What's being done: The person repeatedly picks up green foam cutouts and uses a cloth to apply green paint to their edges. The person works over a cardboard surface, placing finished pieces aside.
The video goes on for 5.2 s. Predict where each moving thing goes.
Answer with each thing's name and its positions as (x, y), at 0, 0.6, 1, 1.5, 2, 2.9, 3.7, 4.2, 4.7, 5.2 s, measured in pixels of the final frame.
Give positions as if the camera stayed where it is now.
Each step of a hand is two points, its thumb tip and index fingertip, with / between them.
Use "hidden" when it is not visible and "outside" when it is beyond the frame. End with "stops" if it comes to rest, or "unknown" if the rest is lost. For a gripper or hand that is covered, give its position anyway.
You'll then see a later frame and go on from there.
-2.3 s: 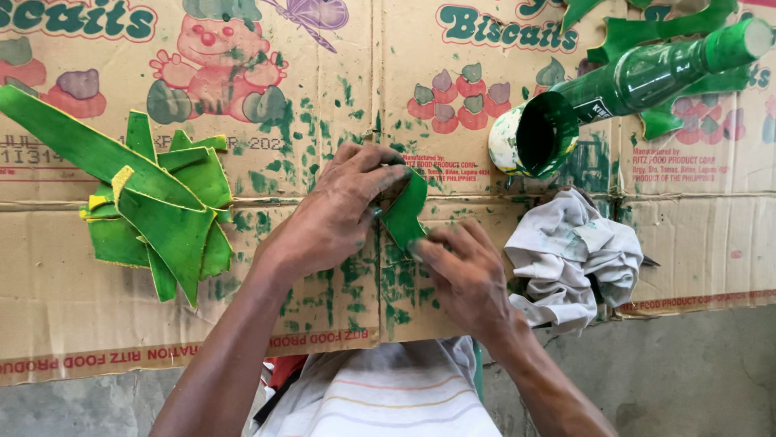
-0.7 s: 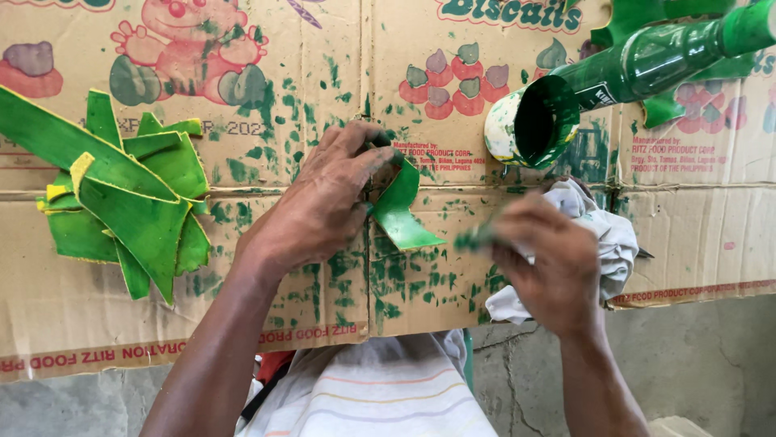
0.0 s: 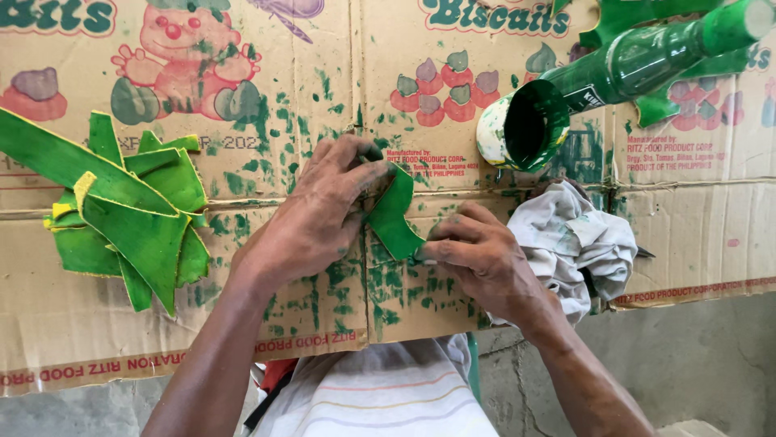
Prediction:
small curved green foam cutout: (392, 215) (427, 220) (449, 216) (462, 244) (575, 252) hidden (652, 131) stops
triangular green foam cutout: (142, 238) (142, 238) (142, 238) (142, 238) (142, 238) (142, 238) (142, 238) (142, 238) (142, 238) (220, 264)
small green paint-soaked cloth wad: (418, 256) (474, 307) (517, 328) (560, 319) (707, 322) (756, 221) (731, 236) (622, 248) (411, 259) (386, 275)
left hand: (352, 223)/(390, 164) (422, 266)/(412, 174) (434, 263)/(451, 173) (452, 286)/(482, 188) (566, 280)/(581, 225) (687, 133)/(693, 114) (663, 223)/(703, 178) (544, 276)/(579, 229) (334, 284)/(320, 230) (249, 278)/(184, 239)
right hand: (434, 266)/(425, 253) (482, 315)/(497, 308) (518, 333)/(538, 327) (556, 328)/(582, 316) (694, 326)/(731, 313) (757, 231)/(769, 225) (727, 245)/(750, 239) (619, 253)/(636, 246) (419, 265)/(425, 249) (397, 282)/(399, 264)

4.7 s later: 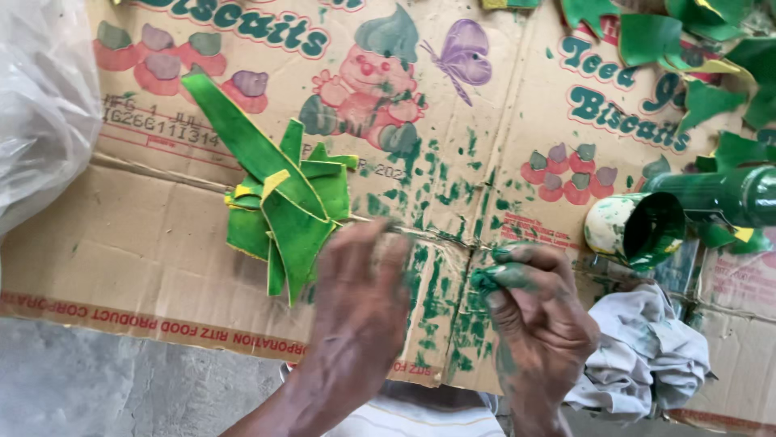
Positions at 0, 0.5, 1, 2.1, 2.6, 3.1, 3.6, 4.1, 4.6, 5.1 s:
triangular green foam cutout: (297, 229) (312, 236) (469, 248) (485, 264) (483, 270) (478, 268) (483, 267) (480, 270) stops
small green paint-soaked cloth wad: (484, 279) (458, 286) (595, 290) (655, 227) (522, 287) (494, 271) (493, 214) (491, 233) (490, 229) (485, 289)
left hand: (399, 284)/(406, 230) (334, 255)/(302, 202) (428, 253)/(460, 217) (453, 278)/(483, 223) (447, 279)/(483, 235) (452, 291)/(476, 227) (449, 293)/(470, 244) (448, 291)/(474, 211) (450, 288)/(486, 201) (428, 272)/(509, 196)
right hand: (489, 287)/(501, 272) (467, 296)/(475, 279) (595, 301)/(612, 296) (661, 238)/(671, 230) (528, 299)/(540, 288) (499, 283)/(508, 273) (500, 220)/(508, 208) (494, 240)/(497, 229) (493, 241)/(494, 228) (502, 301)/(494, 283)

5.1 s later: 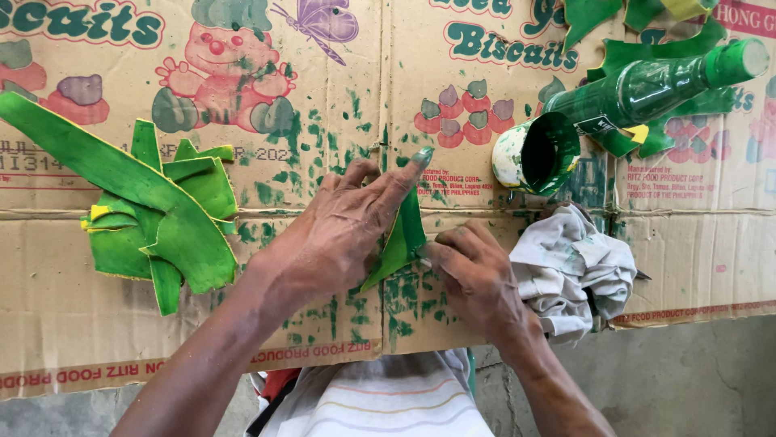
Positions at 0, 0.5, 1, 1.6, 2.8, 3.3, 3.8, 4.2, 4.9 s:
triangular green foam cutout: (404, 239) (403, 241) (408, 234) (408, 247) (411, 237) (409, 240) (409, 244) (401, 243) (420, 190)
small green paint-soaked cloth wad: (420, 252) (416, 239) (378, 266) (423, 304) (411, 258) (395, 270) (478, 237) (407, 244) (429, 147)
left hand: (361, 250)/(419, 154) (367, 256)/(411, 146) (357, 262)/(411, 158) (372, 249)/(418, 159) (380, 232)/(425, 155) (351, 257)/(428, 171) (361, 279)/(431, 165) (348, 266)/(426, 171) (371, 231)/(384, 193)
right hand: (439, 260)/(426, 244) (423, 248)/(417, 232) (392, 283)/(389, 265) (415, 314)/(422, 302) (407, 266)/(413, 255) (399, 279)/(403, 266) (478, 247)/(487, 239) (418, 251)/(411, 239) (432, 152)/(437, 144)

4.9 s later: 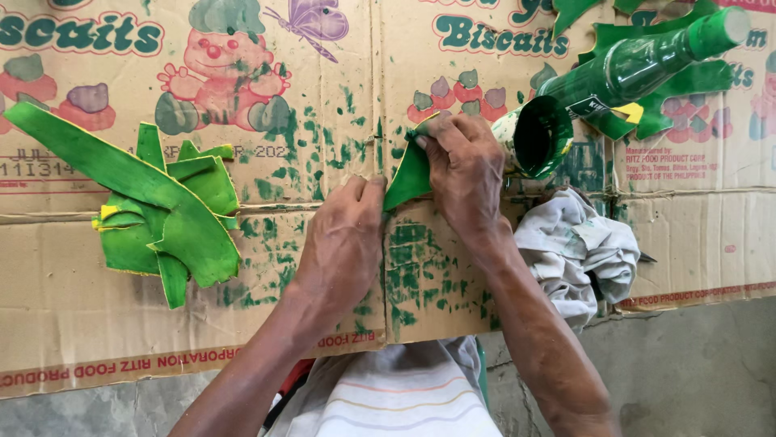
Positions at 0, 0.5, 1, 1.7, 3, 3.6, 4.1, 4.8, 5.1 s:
triangular green foam cutout: (410, 175) (400, 187) (406, 181) (538, 32) stops
long green foam cutout: (126, 174) (126, 174) (126, 174) (126, 174) (126, 174) (126, 174) (181, 148) (403, 171) (412, 162)
small green paint-soaked cloth wad: (417, 132) (440, 81) (448, 237) (442, 204) (444, 197) (392, 265) (384, 265) (516, 202) (549, 125)
left hand: (364, 218)/(375, 180) (344, 225)/(362, 188) (353, 217)/(372, 175) (481, 51)/(508, 22) (502, 83)/(543, 14) (230, 168)/(192, 107) (268, 230)/(194, 183) (383, 232)/(360, 187) (413, 250)/(406, 224)
right hand: (421, 137)/(425, 128) (447, 92)/(454, 77) (451, 242)/(465, 231) (444, 212)/(462, 198) (449, 205)/(467, 187) (400, 272)/(410, 254) (395, 272)/(403, 254) (527, 202)/(544, 193) (561, 137)/(568, 116)

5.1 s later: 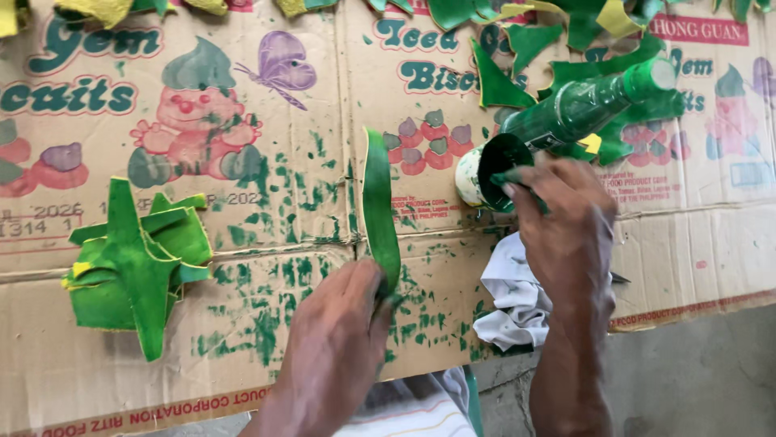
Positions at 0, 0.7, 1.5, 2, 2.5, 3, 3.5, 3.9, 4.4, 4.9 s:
long green foam cutout: (380, 218) (387, 236) (387, 247) (379, 246) (379, 248) (380, 245) (381, 250) (379, 247) (380, 239) (386, 244)
small green paint-soaked cloth wad: (501, 180) (479, 192) (392, 192) (384, 162) (380, 199) (383, 180) (388, 222) (376, 234) (389, 244) (374, 310)
left hand: (383, 308)/(374, 284) (377, 321)/(371, 258) (361, 313)/(370, 283) (354, 319)/(368, 281) (355, 319)/(371, 288) (355, 317)/(368, 284) (358, 309)/(357, 292) (348, 298)/(345, 287) (352, 290)/(344, 289) (353, 290)/(352, 280)
right hand: (514, 189)/(517, 171) (482, 207)/(487, 192) (395, 197)/(397, 186) (388, 168)/(391, 161) (382, 205)/(382, 194) (386, 186)/(385, 177) (396, 227)/(393, 218) (382, 242)/(381, 232) (394, 260)/(395, 250) (378, 313)/(374, 300)

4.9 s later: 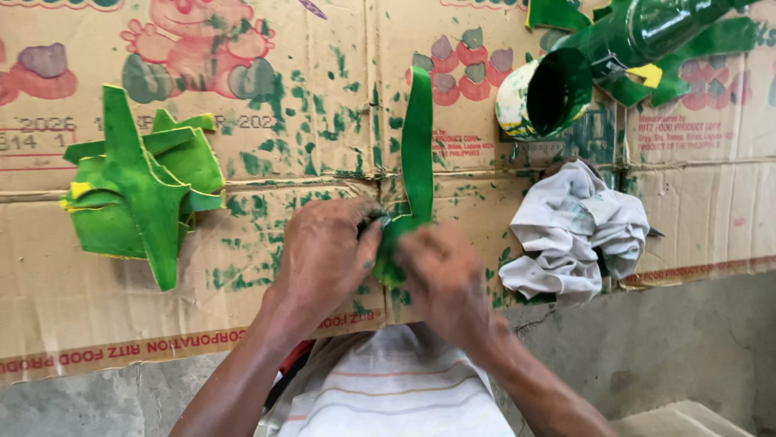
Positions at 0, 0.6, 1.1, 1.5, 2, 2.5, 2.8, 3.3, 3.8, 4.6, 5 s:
long green foam cutout: (418, 176) (414, 174) (413, 187) (422, 185) (422, 187) (426, 184) (424, 184) (426, 183) (418, 178) (385, 86) (398, 100)
small green paint-soaked cloth wad: (400, 246) (380, 267) (388, 292) (404, 312) (443, 246) (422, 238) (391, 313) (408, 285) (424, 261) (444, 236) (452, 238)
left hand: (380, 224)/(378, 214) (354, 280)/(355, 259) (369, 263)/(374, 235) (379, 253)/(380, 234) (381, 250)/(380, 235) (384, 250)/(383, 234) (382, 251)/(380, 233) (382, 247)/(380, 232) (372, 247)/(356, 196) (405, 173)/(369, 75) (364, 115)/(409, 50)
right hand: (404, 250)/(402, 235) (394, 276)/(386, 265) (413, 312)/(397, 293) (437, 325)/(418, 311) (446, 257)/(452, 249) (430, 260)/(432, 246) (404, 324)/(400, 310) (417, 299)/(412, 281) (433, 273)/(439, 258) (446, 249)/(460, 234) (454, 254)/(468, 237)

